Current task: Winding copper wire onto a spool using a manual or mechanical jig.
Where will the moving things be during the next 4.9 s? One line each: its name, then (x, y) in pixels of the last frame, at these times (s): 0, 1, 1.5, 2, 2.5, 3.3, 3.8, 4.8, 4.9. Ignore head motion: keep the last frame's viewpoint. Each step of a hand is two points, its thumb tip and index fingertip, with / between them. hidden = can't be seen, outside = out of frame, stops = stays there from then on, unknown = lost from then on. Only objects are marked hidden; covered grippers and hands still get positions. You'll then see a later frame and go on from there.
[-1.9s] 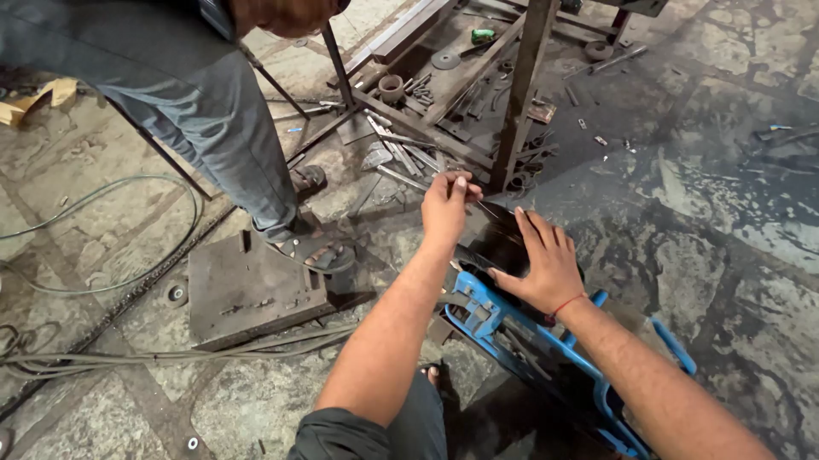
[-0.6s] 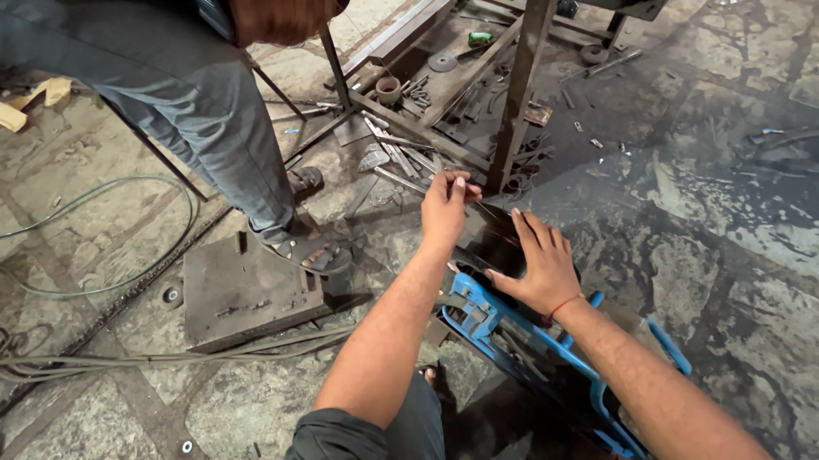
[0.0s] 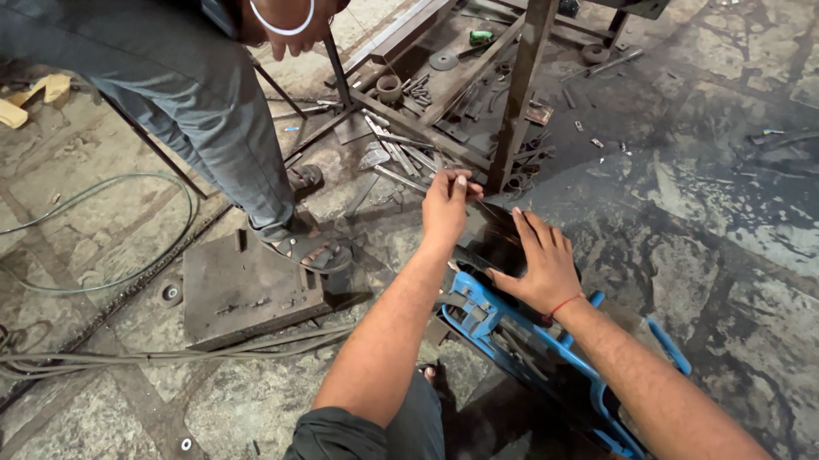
black wire spool: (507, 252) (508, 251) (503, 253) (496, 252) (487, 247) (492, 252) (498, 250) (486, 236) (485, 235)
left hand: (462, 177)/(468, 175) (463, 178)/(469, 177) (471, 186)/(475, 186) (467, 191)/(469, 194) (472, 190)/(470, 194) (478, 193)/(473, 194) (474, 185)/(467, 187) stops
right hand: (493, 275)/(518, 209) (492, 275)/(518, 209) (511, 298)/(550, 230) (513, 307)/(560, 236) (472, 266)/(494, 205) (495, 285)/(526, 229) (501, 285)/(541, 228) (473, 263)/(497, 202) (474, 263)/(495, 203)

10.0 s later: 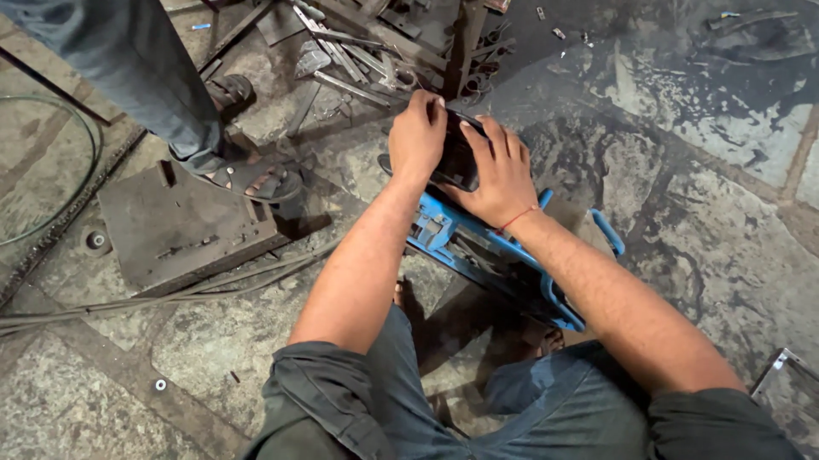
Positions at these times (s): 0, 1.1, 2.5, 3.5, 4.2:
left hand: (440, 101)/(435, 99) (442, 102)/(434, 102) (439, 99)/(435, 98) (418, 98)/(424, 97) (428, 100)/(430, 104)
right hand: (443, 188)/(465, 126) (445, 190)/(466, 130) (498, 220)/(536, 153) (515, 163)/(526, 157) (489, 149)/(502, 126)

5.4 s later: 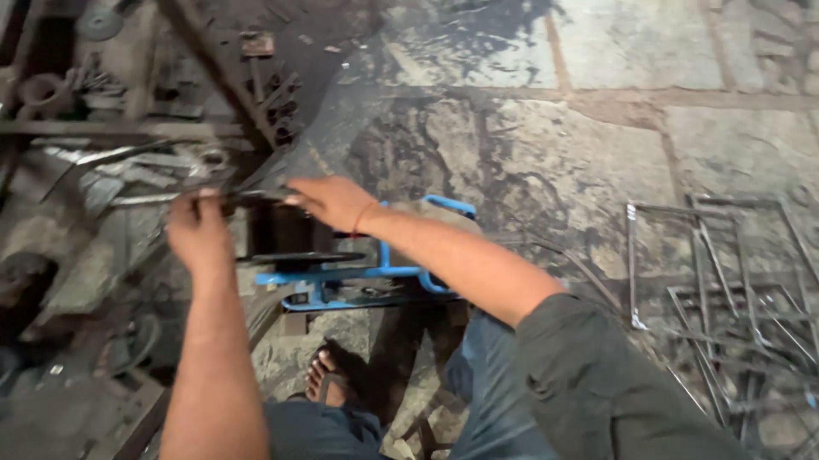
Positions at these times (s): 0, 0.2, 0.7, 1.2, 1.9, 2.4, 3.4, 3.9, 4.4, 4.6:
black wire spool: (288, 227) (279, 228) (276, 224) (278, 219) (273, 217) (280, 219) (293, 227) (283, 216) (280, 211) (277, 212)
thin copper wire: (205, 195) (204, 198) (200, 194) (206, 186) (202, 184) (205, 186) (230, 188) (225, 180) (230, 174) (227, 174)
left hand: (206, 193)/(210, 197) (205, 192)/(209, 199) (202, 188)/(205, 192) (206, 181)/(203, 184) (203, 178)/(200, 180) (207, 179)/(203, 180) (231, 191)/(236, 185) (227, 179)/(230, 169) stops
right hand: (292, 201)/(287, 185) (288, 202)/(286, 188) (284, 194)/(284, 180) (288, 189)/(288, 174) (286, 189)/(287, 174) (290, 188)/(290, 174) (291, 199)/(289, 184) (279, 255)/(273, 163) (297, 249)/(274, 163) (300, 250)/(276, 165)

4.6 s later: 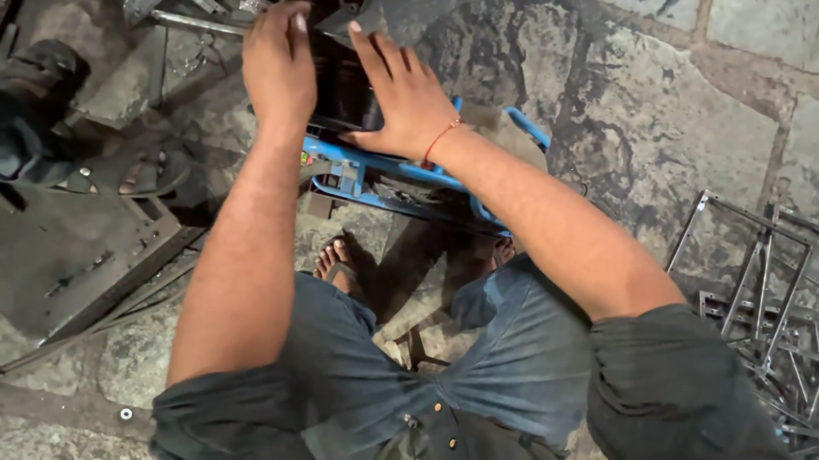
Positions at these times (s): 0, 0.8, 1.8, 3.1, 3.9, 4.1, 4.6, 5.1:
black wire spool: (343, 87) (363, 87) (353, 88) (328, 85) stops
thin copper wire: (298, 19) (305, 22) (256, 15) (251, 5) stops
left hand: (298, 19)/(303, 8) (306, 18)/(299, 16) outside outside/(276, 16) (256, 3)/(277, 23) (259, 3)/(278, 24) stops
right hand: (354, 140)/(360, 25) (405, 147)/(431, 54) (402, 150)/(428, 58) (348, 131)/(348, 26) stops

